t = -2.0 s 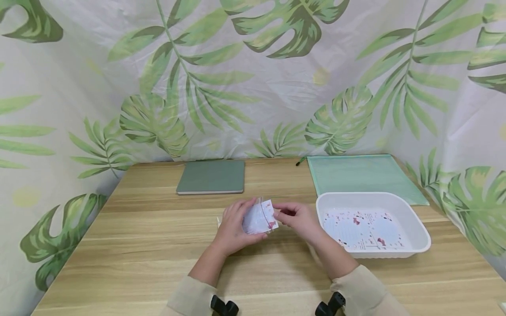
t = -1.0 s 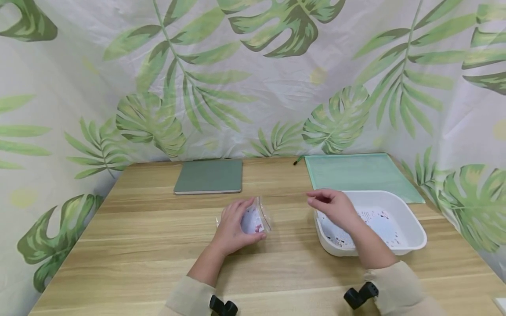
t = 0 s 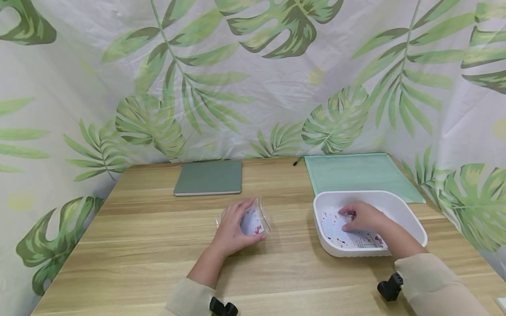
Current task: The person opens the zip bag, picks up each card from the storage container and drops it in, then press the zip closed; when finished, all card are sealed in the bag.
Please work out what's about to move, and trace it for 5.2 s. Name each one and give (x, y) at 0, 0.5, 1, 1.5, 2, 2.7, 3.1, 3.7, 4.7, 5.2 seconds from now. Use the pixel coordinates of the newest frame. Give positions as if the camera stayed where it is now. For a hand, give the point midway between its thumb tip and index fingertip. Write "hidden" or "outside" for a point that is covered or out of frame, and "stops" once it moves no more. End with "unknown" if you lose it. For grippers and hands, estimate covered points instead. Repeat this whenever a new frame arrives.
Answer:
white card with pink decorations: (343, 228) (343, 227) (347, 225) (326, 198) (287, 205) (271, 214) (267, 215) (256, 220) (250, 219) (250, 220)
right hand: (329, 221) (332, 217) (339, 207) (333, 186) (296, 194) (277, 199) (271, 201) (259, 211) (318, 195) (327, 214)

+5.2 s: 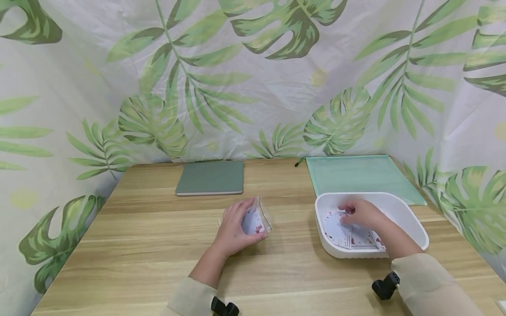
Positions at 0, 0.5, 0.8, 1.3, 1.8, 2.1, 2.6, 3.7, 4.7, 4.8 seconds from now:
white card with pink decorations: (338, 228) (339, 228) (341, 227) (342, 212) (338, 193) (310, 195) (285, 210) (259, 220) stops
right hand: (328, 215) (330, 216) (334, 212) (345, 203) (347, 189) (320, 191) (293, 203) (261, 216) (324, 199) (329, 200)

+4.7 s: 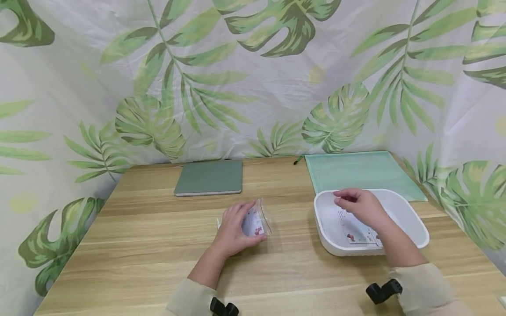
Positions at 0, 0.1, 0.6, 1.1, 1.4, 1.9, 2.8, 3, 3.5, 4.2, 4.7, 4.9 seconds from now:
white card with pink decorations: (356, 227) (356, 227) (356, 227) (356, 229) (355, 227) (349, 217) (319, 198) (300, 203) (280, 213) (263, 218) (254, 221) (253, 222)
right hand: (323, 197) (328, 198) (335, 212) (334, 217) (334, 214) (340, 199) (328, 183) (308, 190) (287, 200) (270, 209) (259, 215) (257, 216)

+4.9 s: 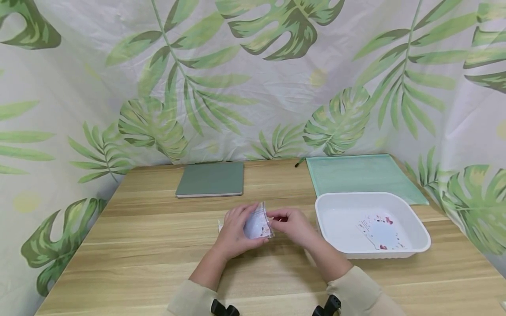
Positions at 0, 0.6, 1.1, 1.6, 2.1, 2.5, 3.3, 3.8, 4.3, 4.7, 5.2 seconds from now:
white card with pink decorations: (382, 233) (382, 233) (382, 233) (382, 233) (380, 234) (376, 233) (351, 215) (306, 207) (282, 209) (272, 215) (260, 221)
right hand: (258, 218) (300, 204) (346, 205) (359, 219) (358, 220) (361, 217) (349, 197) (313, 194) (287, 197) (279, 205) (266, 215)

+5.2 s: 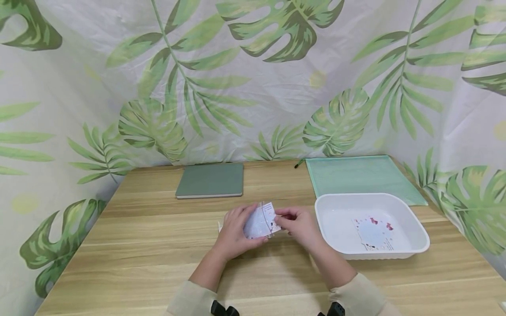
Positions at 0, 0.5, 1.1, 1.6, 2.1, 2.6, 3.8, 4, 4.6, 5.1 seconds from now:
white card with pink decorations: (374, 233) (374, 233) (374, 233) (374, 233) (374, 233) (373, 232) (322, 196) (304, 204) (285, 212) (283, 212)
right hand: (266, 216) (261, 217) (313, 200) (348, 209) (353, 221) (357, 219) (331, 192) (314, 198) (292, 205) (290, 205)

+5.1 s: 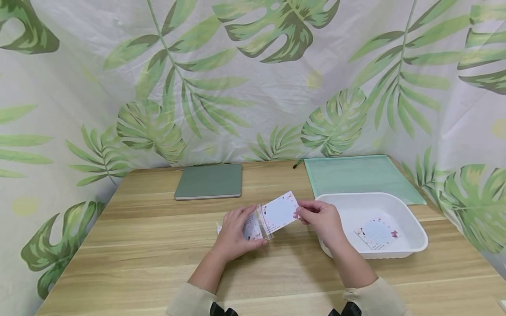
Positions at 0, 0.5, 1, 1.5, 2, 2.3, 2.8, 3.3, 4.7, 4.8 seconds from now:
white card with pink decorations: (279, 212) (266, 219) (256, 223) (254, 225) (252, 226) (252, 227) (253, 227) (253, 227) (253, 227) hidden
white card with pink decorations: (376, 233) (376, 233) (376, 233) (376, 233) (376, 233) (376, 233) (376, 233) (375, 232) (365, 227) (362, 224)
right hand: (288, 205) (274, 215) (263, 223) (259, 223) (282, 210) (318, 198) (356, 211) (364, 219) (356, 207) (356, 203)

